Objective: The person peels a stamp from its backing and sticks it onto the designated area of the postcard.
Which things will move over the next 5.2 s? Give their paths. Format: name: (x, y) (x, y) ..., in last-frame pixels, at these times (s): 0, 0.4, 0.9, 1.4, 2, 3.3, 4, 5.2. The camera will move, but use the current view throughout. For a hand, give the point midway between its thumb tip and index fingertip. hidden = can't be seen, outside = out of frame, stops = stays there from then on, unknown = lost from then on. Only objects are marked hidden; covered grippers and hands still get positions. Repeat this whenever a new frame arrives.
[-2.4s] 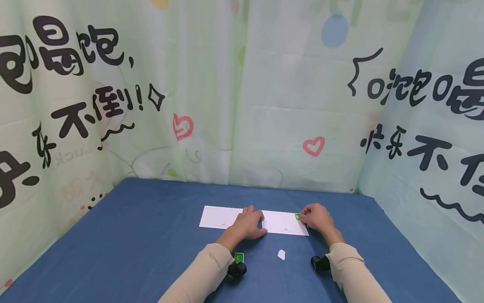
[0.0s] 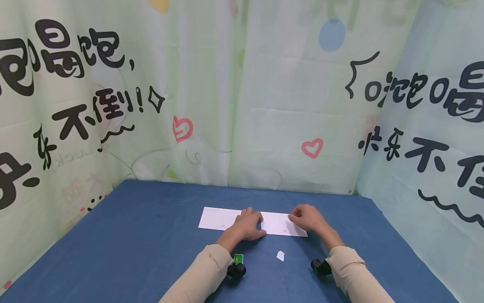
right hand: (296, 216) (296, 217) (295, 222) (294, 224) (293, 225) (298, 219) (306, 209) (292, 214)

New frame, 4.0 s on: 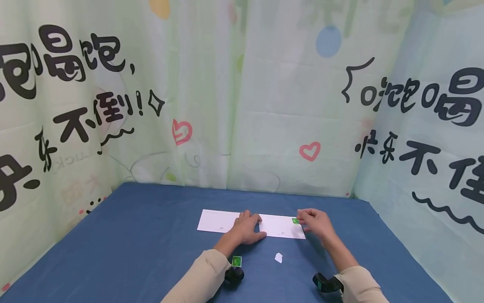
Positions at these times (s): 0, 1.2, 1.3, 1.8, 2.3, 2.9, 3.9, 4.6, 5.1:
left hand: (270, 226) (262, 226) (260, 226) (246, 223) (240, 222) (230, 221) (216, 221) (211, 219) (209, 218)
right hand: (303, 211) (289, 215) (287, 216) (280, 217) (276, 218) (268, 222) (259, 233) (252, 241) (249, 244)

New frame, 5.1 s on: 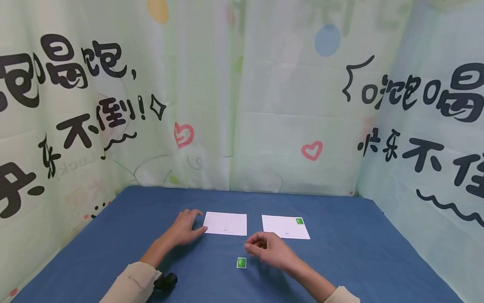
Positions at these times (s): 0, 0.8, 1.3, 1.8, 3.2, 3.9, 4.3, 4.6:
right hand: (253, 246) (250, 249) (249, 251) (247, 255) (247, 263) (247, 263) stops

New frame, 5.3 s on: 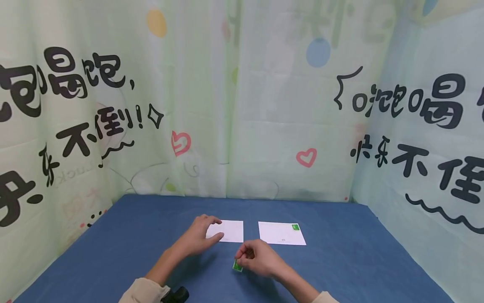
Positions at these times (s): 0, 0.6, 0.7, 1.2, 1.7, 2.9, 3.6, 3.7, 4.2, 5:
green postage stamp: (238, 266) (241, 253) (241, 250) (243, 242) (246, 236) (249, 229) (246, 228) (245, 228) (244, 225) (245, 222)
left hand: (229, 228) (242, 225) (244, 225) (248, 226) (249, 226) (253, 230) (251, 226) stops
right hand: (243, 259) (246, 246) (247, 244) (250, 236) (253, 229) (257, 223) (254, 226) (254, 227) (252, 229) (251, 230)

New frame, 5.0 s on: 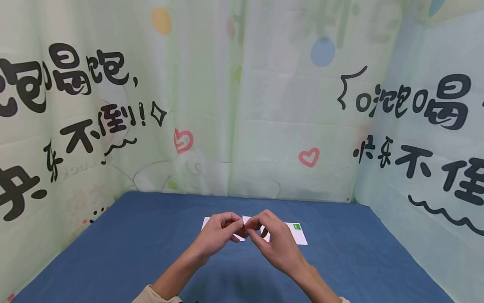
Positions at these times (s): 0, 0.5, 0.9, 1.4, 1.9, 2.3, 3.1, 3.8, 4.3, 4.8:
white stamp backing paper: hidden hidden hidden hidden hidden hidden hidden (253, 229) (258, 222) (259, 221)
right hand: (252, 228) (254, 227) (254, 226) (254, 228) (253, 230) (254, 230) (256, 230) (261, 227) (267, 225) (269, 226)

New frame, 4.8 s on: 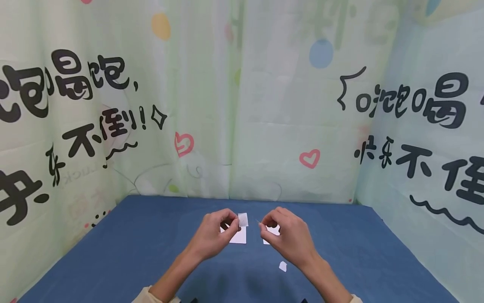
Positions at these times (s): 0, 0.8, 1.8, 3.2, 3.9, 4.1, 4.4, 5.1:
green postage stamp: (243, 220) (241, 219) (246, 227) (250, 226) (249, 228) (249, 228) (247, 228) (247, 223)
white stamp backing paper: (259, 222) (263, 272) stops
left hand: (246, 223) (244, 222) (250, 227) (228, 222) (217, 220) stops
right hand: (269, 227) (267, 227) (261, 227) (260, 228) (259, 230) (257, 230) (256, 230) (256, 225)

